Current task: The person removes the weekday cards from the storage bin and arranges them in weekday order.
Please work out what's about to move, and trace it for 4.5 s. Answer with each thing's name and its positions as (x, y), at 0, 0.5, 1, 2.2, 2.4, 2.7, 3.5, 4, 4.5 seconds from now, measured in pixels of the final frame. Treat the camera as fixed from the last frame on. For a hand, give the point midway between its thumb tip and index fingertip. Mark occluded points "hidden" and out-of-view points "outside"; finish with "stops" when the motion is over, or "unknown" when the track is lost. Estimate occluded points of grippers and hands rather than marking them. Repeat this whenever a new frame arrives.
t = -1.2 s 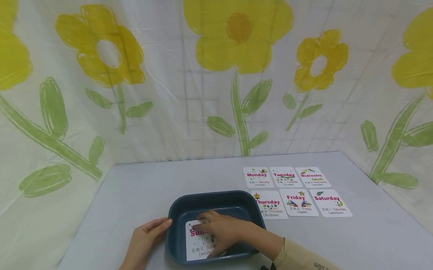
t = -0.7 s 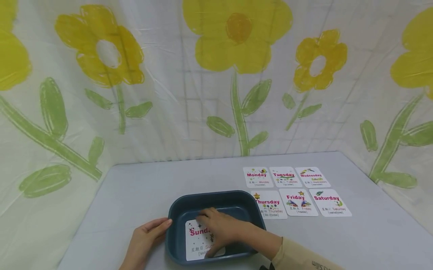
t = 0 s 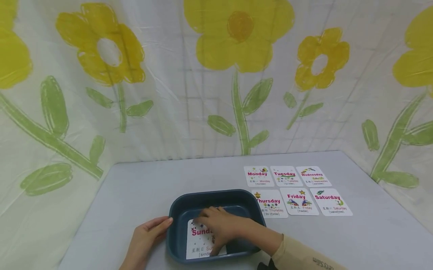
white Sunday flashcard: (206, 238) (204, 238) (203, 238) (245, 210) (262, 210) (280, 212) (286, 226) (283, 238) (284, 238)
right hand: (198, 239) (198, 242) (199, 243) (242, 219) (259, 218) (279, 219) (284, 234) (279, 246) (279, 247)

